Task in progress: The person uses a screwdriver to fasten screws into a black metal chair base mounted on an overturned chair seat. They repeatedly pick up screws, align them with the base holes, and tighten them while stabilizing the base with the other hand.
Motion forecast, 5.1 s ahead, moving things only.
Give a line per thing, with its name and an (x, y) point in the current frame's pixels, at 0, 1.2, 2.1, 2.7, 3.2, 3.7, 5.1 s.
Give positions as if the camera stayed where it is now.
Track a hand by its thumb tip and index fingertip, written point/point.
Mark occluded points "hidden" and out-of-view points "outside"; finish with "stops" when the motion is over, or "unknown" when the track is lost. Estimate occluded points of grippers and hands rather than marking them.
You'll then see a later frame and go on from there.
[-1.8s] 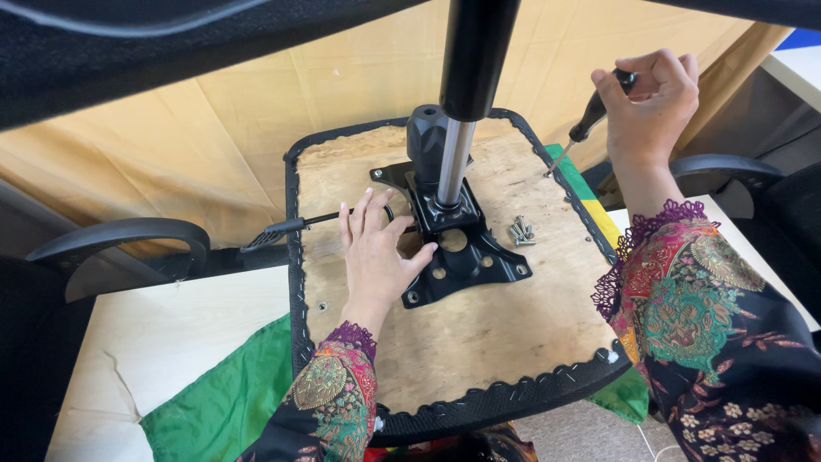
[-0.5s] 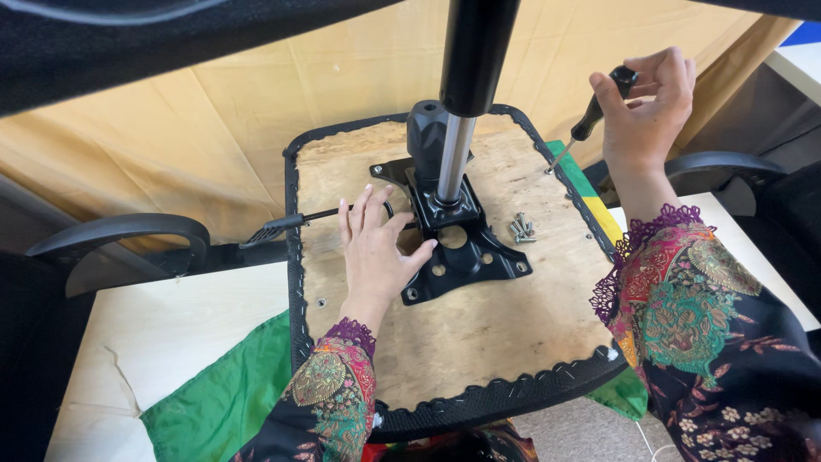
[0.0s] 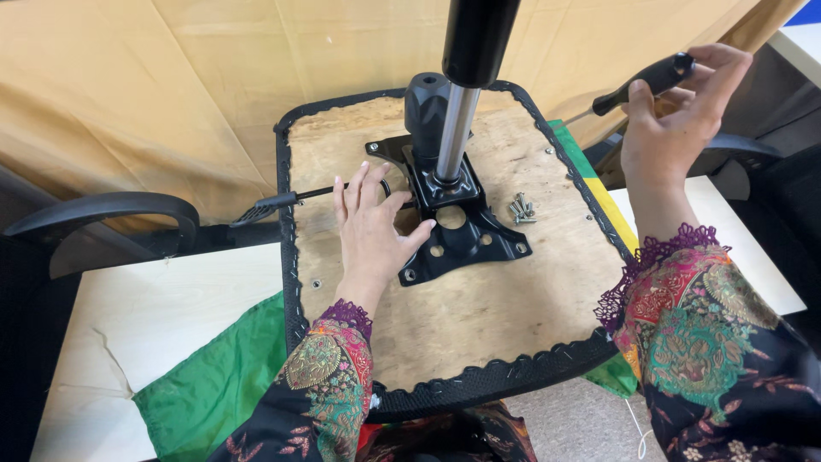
black-handled screwdriver: (618, 98) (530, 180) (529, 184) (531, 184) (539, 178) stops
left hand: (430, 227)/(411, 201) (429, 225)/(409, 201) (431, 226)/(412, 202) (431, 238)/(406, 194) (433, 274)/(399, 225) (423, 267)/(400, 237) (425, 267)/(399, 238)
right hand: (639, 85)/(688, 54) (544, 208)/(561, 200) (548, 213)/(566, 201) (554, 209)/(566, 203) (558, 205)/(568, 201) (548, 195)/(554, 191) (541, 173)/(546, 173)

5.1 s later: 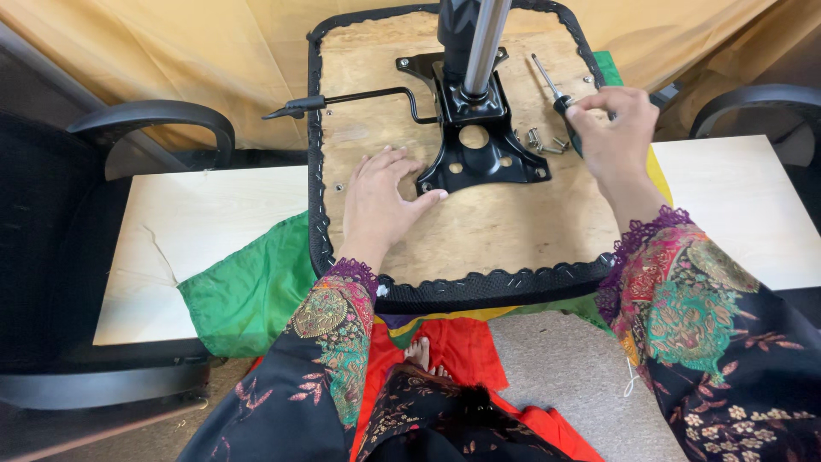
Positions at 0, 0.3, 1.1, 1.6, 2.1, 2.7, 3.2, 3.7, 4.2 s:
silver screw: (609, 115) (670, 109) (556, 160) (562, 159) (548, 155) (546, 153) (547, 152) (655, 165) (607, 141)
left hand: (442, 197)/(419, 167) (440, 197)/(418, 170) (431, 189)/(415, 167) (415, 179)/(412, 175) stops
right hand: (578, 113)/(582, 114) (664, 111)/(670, 107) (557, 158)/(570, 150) (557, 157)/(564, 148) (551, 158)/(553, 150) (554, 159)/(554, 151) (553, 159)/(555, 152) (645, 139)/(655, 135) (608, 126)/(618, 118)

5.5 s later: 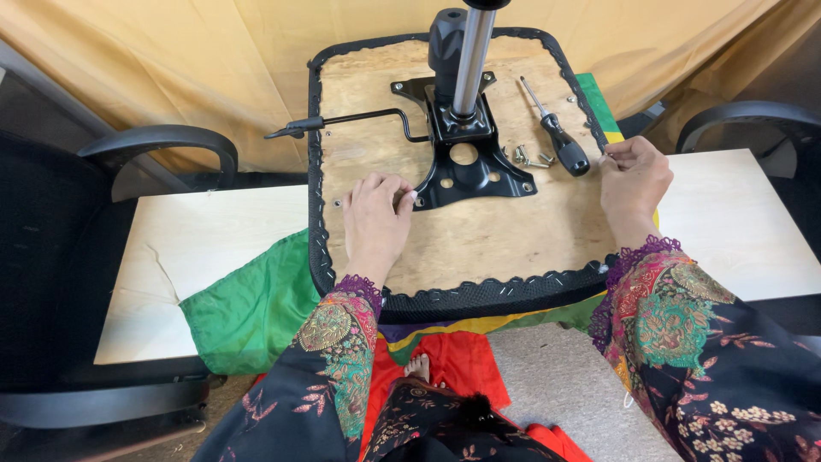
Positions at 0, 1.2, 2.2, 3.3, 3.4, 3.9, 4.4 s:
black-handled screwdriver: (550, 123) (552, 124) (700, 94) (680, 94) (683, 95) (665, 82) (667, 81)
right hand: (604, 159)/(610, 154) (559, 160)/(583, 151) (749, 35)/(766, 39) (706, 45)/(744, 10) (707, 41)/(741, 2) (683, 43)/outside (688, 34)/outside

